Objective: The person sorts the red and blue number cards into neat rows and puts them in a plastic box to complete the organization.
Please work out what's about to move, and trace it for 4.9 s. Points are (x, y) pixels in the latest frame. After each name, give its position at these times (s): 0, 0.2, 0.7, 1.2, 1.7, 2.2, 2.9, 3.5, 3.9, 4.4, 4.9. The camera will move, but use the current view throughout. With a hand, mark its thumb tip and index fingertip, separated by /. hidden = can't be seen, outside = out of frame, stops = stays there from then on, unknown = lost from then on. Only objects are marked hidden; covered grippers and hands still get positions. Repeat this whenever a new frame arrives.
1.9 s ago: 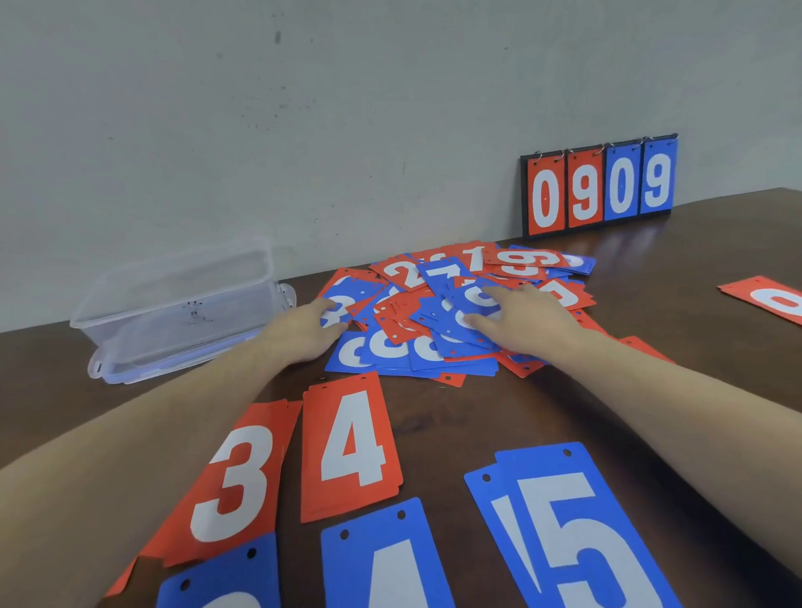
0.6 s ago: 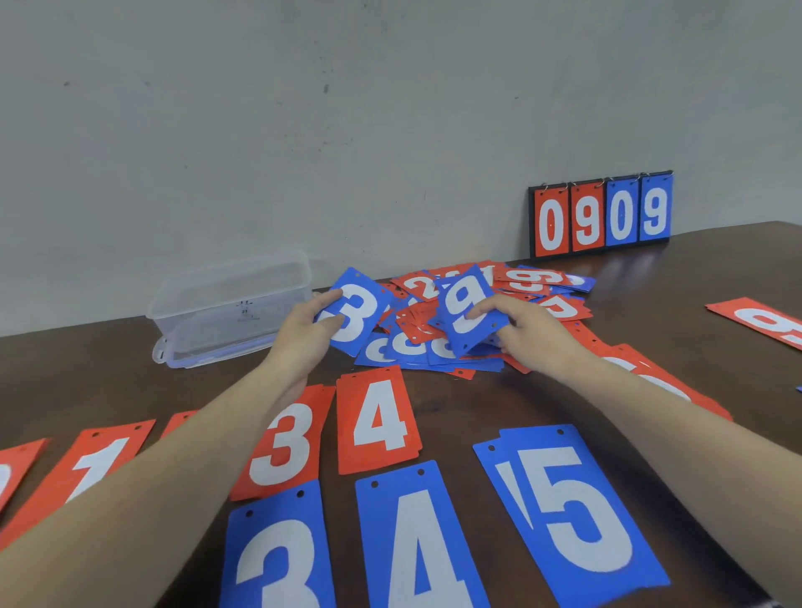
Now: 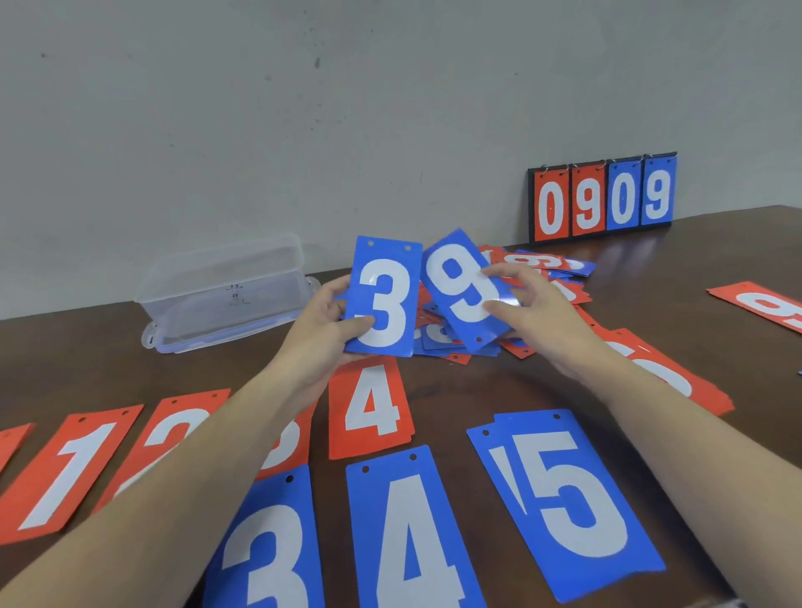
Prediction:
blue number 3 card: (382, 297) (381, 296) (387, 301) (403, 313) (311, 325) (373, 348) (501, 359) (398, 342) (369, 363) (360, 442) (288, 526)
blue number 6 card: (466, 288) (474, 287) (480, 317) (479, 331) (452, 378) (552, 385) (677, 468) (680, 483) stops
left hand: (373, 319)/(364, 284) (374, 319)/(361, 293) (374, 316)/(367, 293) (381, 330)/(388, 280) (293, 337)/(282, 292) (354, 365)/(343, 300) (495, 354)/(479, 296) (375, 324)/(365, 295) (345, 336)/(332, 315) (325, 387)/(311, 378) (243, 504)/(241, 457)
right hand: (484, 302)/(482, 272) (491, 302)/(503, 283) (502, 303)/(498, 292) (493, 302)/(493, 289) (452, 342)/(443, 326) (534, 346)/(523, 332) (659, 426)/(657, 392) (526, 354)/(516, 354) (446, 337)/(438, 335) (428, 331)/(422, 319) (400, 340)/(393, 328)

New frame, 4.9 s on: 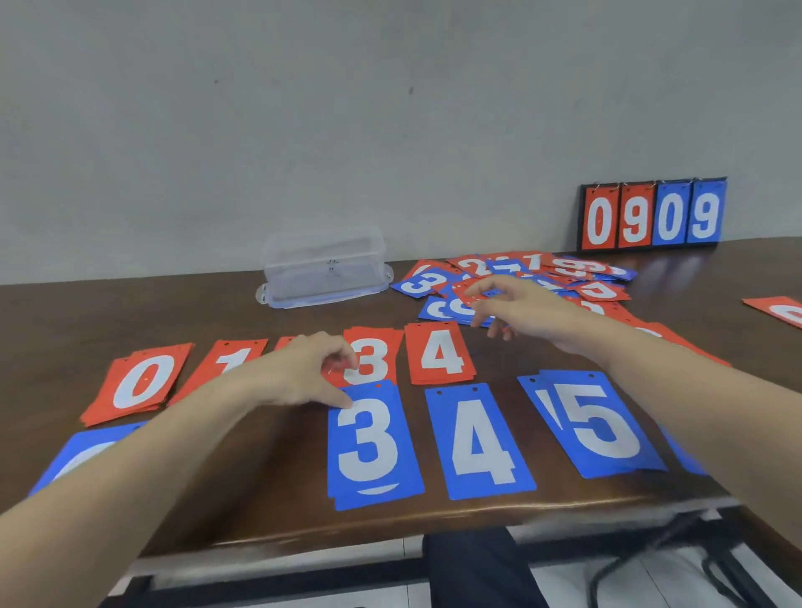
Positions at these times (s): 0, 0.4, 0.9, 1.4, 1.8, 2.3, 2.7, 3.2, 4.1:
blue number 3 card: (370, 439) (353, 432) stops
blue number 3 card: (425, 281) (425, 281) (425, 281) (434, 279) (433, 281) (413, 280) (412, 281) (423, 276) (383, 315)
blue number 6 card: (535, 283) (535, 283) (535, 283) (520, 286) (524, 282) (526, 275) (536, 276) (521, 268) (461, 313)
left hand: (353, 402)/(353, 371) (419, 312)/(418, 311) (435, 281)/(430, 276) (433, 290)/(420, 275) (432, 293)/(417, 281) (408, 289)/(400, 258) (399, 285)/(402, 275) (414, 286)/(412, 272) (370, 307)/(369, 289)
right hand: (471, 302)/(465, 294) (516, 296)/(503, 290) (548, 284)/(539, 279) (513, 297)/(521, 289) (536, 292)/(520, 297) (549, 287)/(533, 290) (555, 282)/(541, 287) (558, 283)/(567, 260) (487, 293)/(484, 279)

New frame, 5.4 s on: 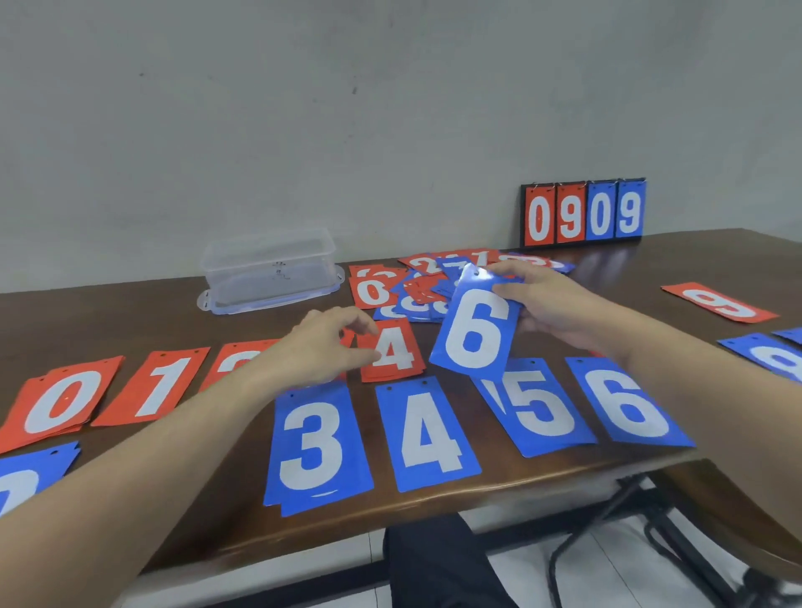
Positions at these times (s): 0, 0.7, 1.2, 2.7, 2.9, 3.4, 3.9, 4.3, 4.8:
blue number 6 card: (477, 326) (621, 390) (621, 406) (614, 416) stops
red number 0 card: (372, 292) (372, 292) (372, 292) (377, 286) (375, 288) (370, 293) (362, 278) (340, 265) (296, 294)
blue number 6 card: hidden (498, 286) (498, 286) (476, 280) (473, 273) (457, 263) (456, 255) (425, 269) (392, 301)
left hand: (383, 352)/(380, 334) (533, 383)/(542, 362) (518, 393)/(531, 375) (388, 295)/(372, 285) (384, 295)/(370, 282) (376, 300)/(360, 280) (363, 290)/(353, 262) (346, 294)/(331, 236) (287, 277)/(292, 253)
right hand: (491, 286)/(485, 274) (620, 344)/(615, 335) (598, 378)/(582, 376) (466, 299)/(464, 284) (476, 284)/(462, 282) (485, 278)/(465, 276) (483, 269)/(464, 269) (463, 277)/(450, 252) (423, 276)/(416, 266)

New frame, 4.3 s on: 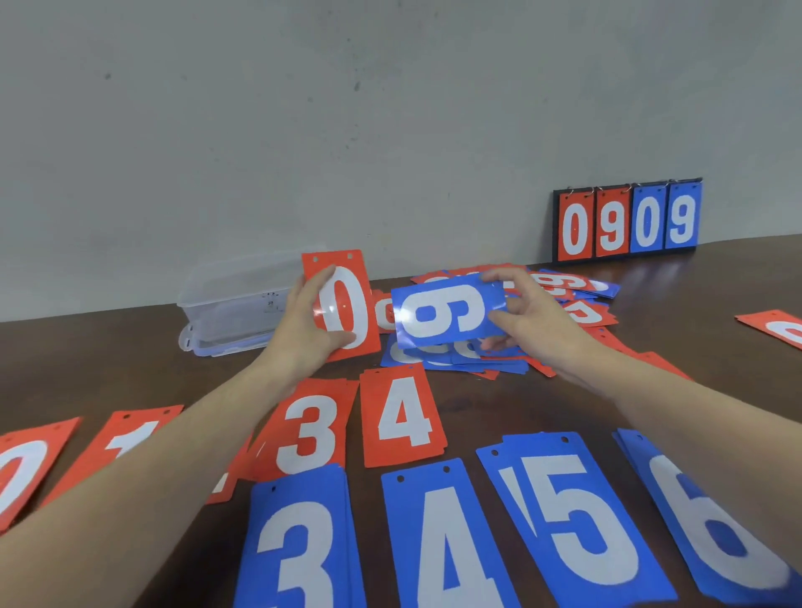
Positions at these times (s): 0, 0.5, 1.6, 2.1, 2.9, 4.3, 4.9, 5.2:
red number 0 card: (342, 306) (288, 353) (380, 386) (506, 407) (262, 407) outside stops
blue number 6 card: (449, 311) (409, 355) (566, 388) (700, 472) (700, 517) stops
left hand: (351, 337)/(333, 266) (275, 326)/(281, 295) (358, 351)/(343, 325) (491, 365)/(487, 329) (250, 375)/(269, 332) (305, 330)/(311, 315) (399, 323)/(385, 298) (396, 330)/(386, 310)
right hand: (496, 317)/(480, 285) (446, 319)/(437, 307) (561, 331)/(542, 329) (698, 431)/(679, 401) (443, 386)/(439, 380) (433, 338)/(430, 338) (525, 318)/(520, 303) (500, 337)/(503, 312)

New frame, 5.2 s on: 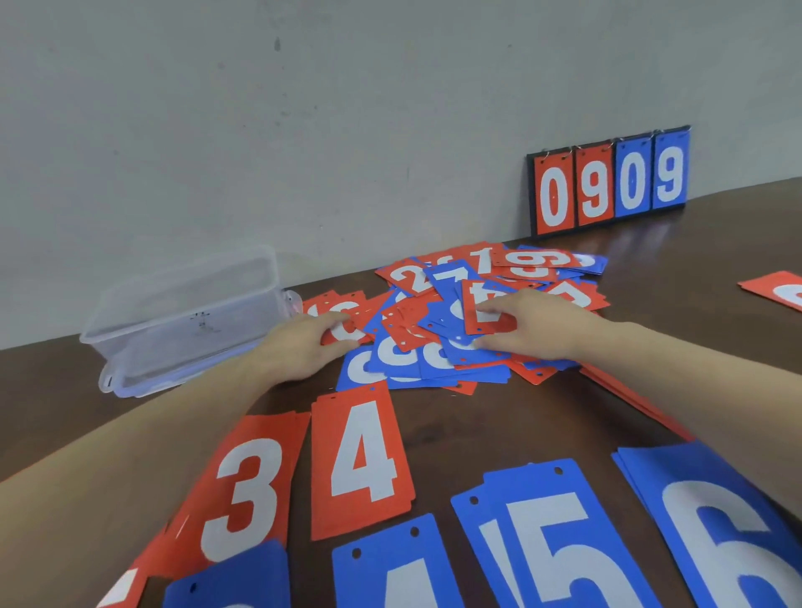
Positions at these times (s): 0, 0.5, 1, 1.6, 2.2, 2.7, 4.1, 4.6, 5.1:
red number 0 card: (345, 318) (334, 337) (332, 344) (334, 342) (316, 332) (194, 391) outside stops
red number 4 card: (491, 307) (484, 306) (467, 303) (468, 302) (446, 340) (365, 394) (354, 415) (370, 449) (364, 456)
red number 0 card: hidden hidden hidden hidden hidden (313, 339) (313, 339) (313, 339) (335, 332)
red number 3 card: (549, 341) (549, 341) (549, 341) (549, 341) (549, 341) (549, 341) (549, 341) (549, 341) (514, 333)
left hand: (356, 339)/(345, 314) (330, 361)/(328, 327) (331, 359)/(329, 350) (340, 354)/(323, 302) (300, 374)/(280, 287) (117, 418)/(121, 365) (154, 443)/(176, 416) (284, 398)/(299, 370) (338, 337)/(336, 324)
right hand: (476, 339)/(477, 304) (491, 320)/(474, 315) (508, 313)/(485, 317) (499, 304)/(493, 307) (491, 316)/(484, 303) (366, 339)/(349, 320) (342, 365)/(335, 336) (375, 395)/(376, 370) (502, 326)/(503, 317)

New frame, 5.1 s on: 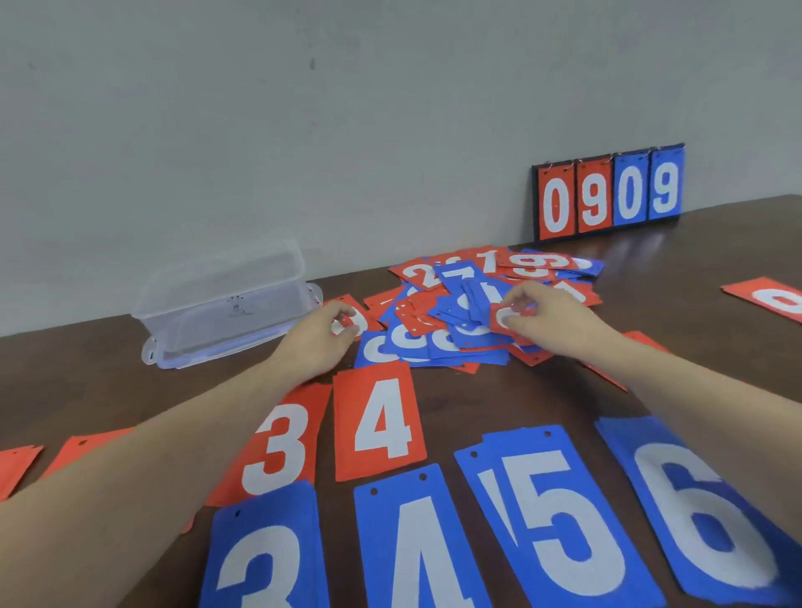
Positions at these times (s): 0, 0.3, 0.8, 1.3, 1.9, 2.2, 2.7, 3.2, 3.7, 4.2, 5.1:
red number 0 card: (352, 318) (353, 316) (349, 318) (352, 304) (386, 302) (406, 298) (365, 313) (191, 397) outside outside outside
red number 3 card: (511, 321) (521, 319) (512, 316) (532, 316) (486, 300) (478, 287) (451, 295) (274, 360) (28, 478) (58, 465) (216, 456)
left hand: (355, 322)/(352, 312) (358, 318)/(353, 308) (364, 321)/(346, 295) (362, 310)/(346, 283) (393, 317)/(387, 265) (403, 322)/(398, 263) (358, 308)/(361, 275) (195, 372)/(199, 343) outside outside (189, 450)/(210, 432)
right hand: (501, 316)/(502, 308) (509, 317)/(518, 306) (499, 324)/(496, 320) (512, 320)/(491, 319) (518, 311)/(508, 321) (519, 306)/(495, 305) (485, 292)/(470, 274) (336, 317)/(323, 313) (176, 368)/(155, 365) (178, 385)/(189, 316) (293, 382)/(290, 350)

